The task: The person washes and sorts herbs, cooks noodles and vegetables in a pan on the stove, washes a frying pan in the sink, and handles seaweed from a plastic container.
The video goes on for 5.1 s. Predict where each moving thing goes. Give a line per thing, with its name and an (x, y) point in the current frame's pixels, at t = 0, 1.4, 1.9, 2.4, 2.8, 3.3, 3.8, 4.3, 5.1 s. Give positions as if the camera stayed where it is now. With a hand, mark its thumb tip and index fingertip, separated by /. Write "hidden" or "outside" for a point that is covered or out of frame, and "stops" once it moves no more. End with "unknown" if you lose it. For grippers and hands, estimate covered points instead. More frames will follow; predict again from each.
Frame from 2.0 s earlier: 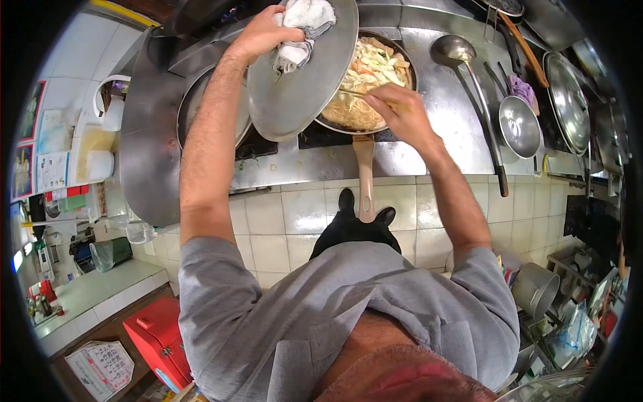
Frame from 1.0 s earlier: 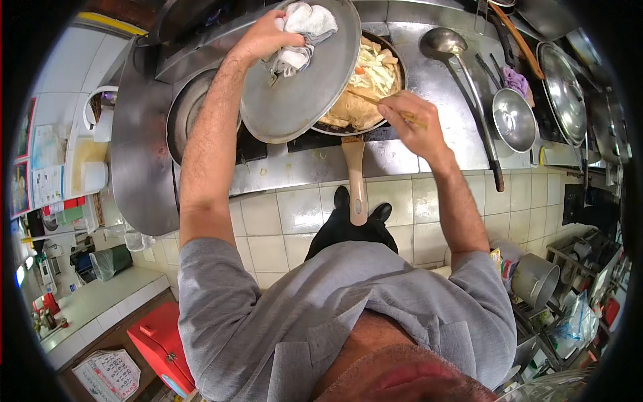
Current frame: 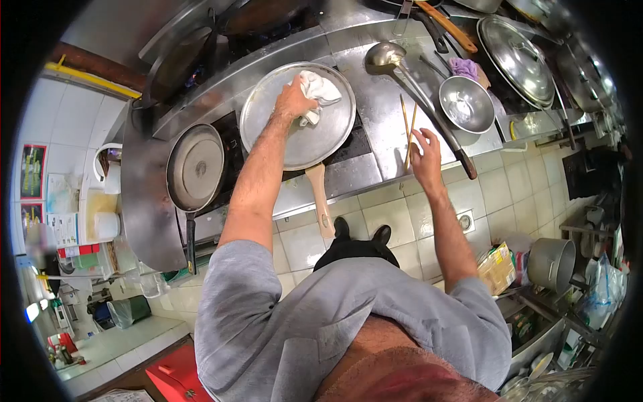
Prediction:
flat round aluminium pan lid: (297, 115) (296, 126) (296, 126) (296, 126) (296, 126) (296, 126) (297, 133) (295, 136) (414, 129)
white cloth: (316, 94) (302, 111) (302, 111) (302, 111) (302, 111) (303, 117) (302, 126) (306, 130) (431, 131)
pair of wooden chopsticks: (409, 133) hidden (404, 156) (404, 156) (404, 156) (404, 156) (404, 156) (404, 156) hidden
squeeze bottle of dark sauce: hidden hidden hidden outside (199, 352) (224, 270) (226, 245) (228, 245) (243, 200)
left hand: (319, 103)/(301, 78) outside outside outside (199, 350)/(180, 347) (237, 265)/(216, 257) (240, 239)/(219, 229) (242, 240)/(220, 228) (253, 192)/(238, 176)
right hand: (414, 143)/(413, 128) (268, 364)/(261, 359) (241, 339)/(235, 332) (224, 276)/(211, 266) (293, 115)/(269, 114) (302, 110)/(274, 115) (298, 125)/(277, 127) (294, 140)/(270, 132) (423, 128)/(406, 101)

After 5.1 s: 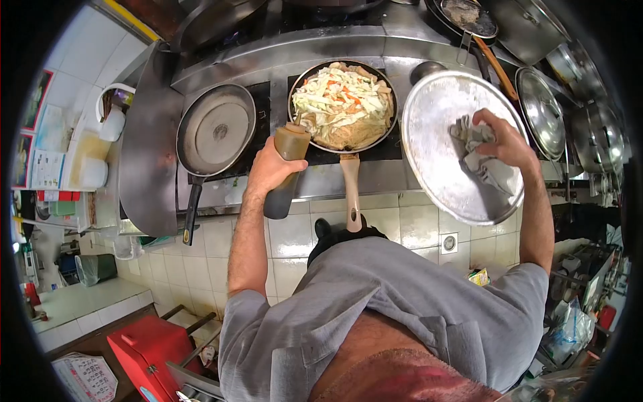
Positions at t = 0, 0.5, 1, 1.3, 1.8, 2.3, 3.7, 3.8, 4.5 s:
flat round aluminium pan lid: (465, 147) (467, 178) (463, 176) (460, 170) (453, 168) (436, 138) (345, 109) stops
white cloth: (480, 153) (480, 184) (472, 181) (471, 175) (464, 173) (445, 140) (361, 106) stops
squeeze bottle of dark sauce: (286, 169) (294, 142) (331, 135) (293, 127) (314, 155) (306, 151) outside outside outside
left hand: (303, 163)/(285, 143) (312, 135)/(295, 116) (339, 150)/(326, 121) (304, 131)/(287, 107) (322, 163)/(310, 133) (314, 164)/(300, 135) outside outside (173, 400)/outside
right hand: (485, 149)/(480, 124) (484, 181)/(482, 158) (481, 179)/(479, 156) (478, 172)/(476, 150) (471, 170)/(468, 148) (453, 138)/(447, 115) (470, 312)/(484, 305) (454, 353)/(469, 346) (397, 295)/(412, 287)

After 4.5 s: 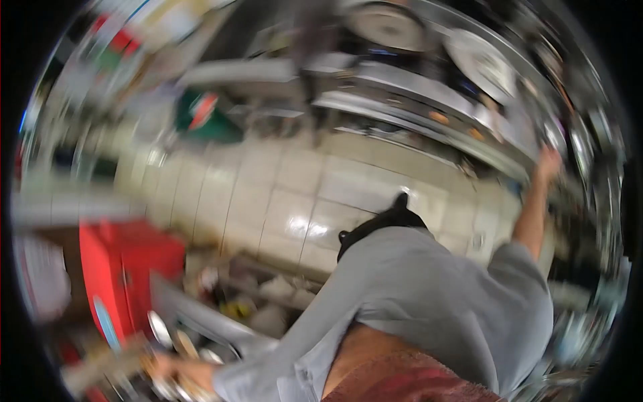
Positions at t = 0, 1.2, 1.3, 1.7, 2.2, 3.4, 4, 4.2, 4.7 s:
long steel ladle with wooden handle: hidden (546, 113) (544, 84) outside outside outside outside outside outside
left hand: (145, 322)/(141, 333) (228, 7)/(209, 7) outside outside outside outside outside outside outside
right hand: (545, 153)/(549, 153) (539, 139)/(542, 135) (528, 123)/(532, 119) (451, 25)/(462, 26) outside outside outside outside outside

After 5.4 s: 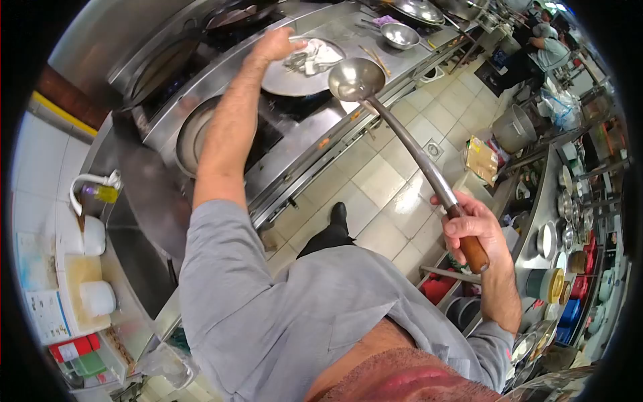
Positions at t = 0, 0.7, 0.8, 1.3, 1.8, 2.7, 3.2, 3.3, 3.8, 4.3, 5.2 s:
flat round aluminium pan lid: (299, 67) (306, 71) (305, 72) (299, 67) (247, 80) (249, 108) (259, 101) (263, 97) (285, 71) (309, 61) (357, 48)
white cloth: (312, 57) (319, 62) (317, 62) (314, 56) (254, 60) (255, 92) (265, 88) (269, 85) (292, 59) (315, 50) (374, 37)
long steel ladle with wooden handle: (414, 151) (433, 70) (434, 67) (426, 57) (395, 70) (359, 44) (386, 59) (378, 58) (378, 51) (365, 51) (385, 51)
left hand: (305, 42)/(290, 27) (320, 54)/(314, 43) (320, 55)/(314, 43) (316, 50)/(310, 34) (257, 57)/(239, 41) (252, 97)/(236, 77) (260, 92)/(247, 72) (265, 89)/(252, 69) (290, 58)/(278, 42) (318, 46)/(305, 35) (376, 128)/(371, 129)
right hand: (451, 224)/(435, 200) (470, 87)/(456, 84) (471, 81)/(457, 78) (475, 68)/(459, 65) (460, 81)/(442, 76) (392, 52)/(387, 50) (433, 70)/(420, 65) (425, 70)/(411, 65) (419, 77)/(411, 62) (404, 73)/(392, 59) (457, 123)/(457, 115)

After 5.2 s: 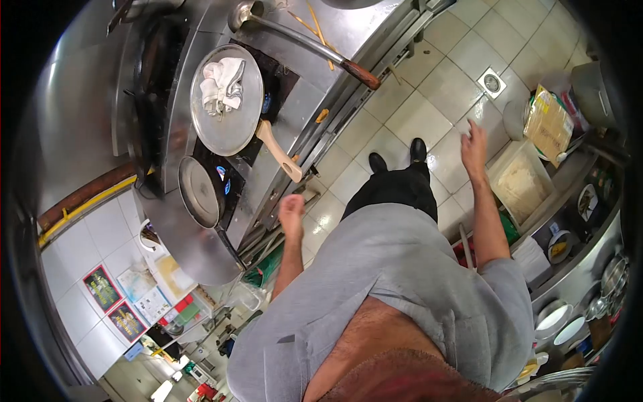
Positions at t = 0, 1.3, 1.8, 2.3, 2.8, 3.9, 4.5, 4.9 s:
left hand: (300, 194)/(297, 193) (492, 157)/(485, 156) (556, 164)/(552, 156) (539, 152)/(533, 140) (542, 168)/(541, 160) (532, 78)/(525, 69) unknown
right hand: (464, 132)/(468, 116) (557, 294)/(562, 292) (567, 212)/(566, 210) (551, 204)/(548, 203) (550, 204)/(552, 203) (582, 172)/(581, 167) (594, 93)/(595, 90) unknown

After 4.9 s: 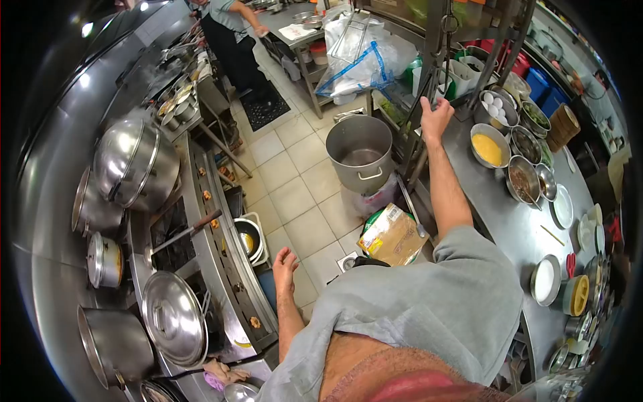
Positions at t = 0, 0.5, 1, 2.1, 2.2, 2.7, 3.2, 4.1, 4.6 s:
long metal tongs: (439, 80) (417, 115) (343, 111) (228, 64) (219, 61) (153, 68) (137, 83) (323, 47) (400, 91)
domed steel steamer lid: (123, 159) (123, 159) (123, 159) (126, 153) (125, 154) (93, 176) (99, 173) (139, 129) (147, 116)
left hand: (292, 253)/(287, 246) (310, 206)/(305, 195) (312, 153)/(303, 132) (97, 138)/(93, 143) (97, 139)/(93, 143) (67, 168)/(64, 174) (70, 162)/(67, 167) (111, 110)/(107, 111) (140, 89)/(135, 86)
right hand: (423, 97)/(438, 98) (418, 105)/(420, 111) (346, 96)/(343, 99) (226, 53)/(224, 61) (218, 50)/(215, 57) (163, 37)/(153, 46) (143, 54)/(134, 64) (320, 32)/(323, 43) (407, 77)/(402, 90)

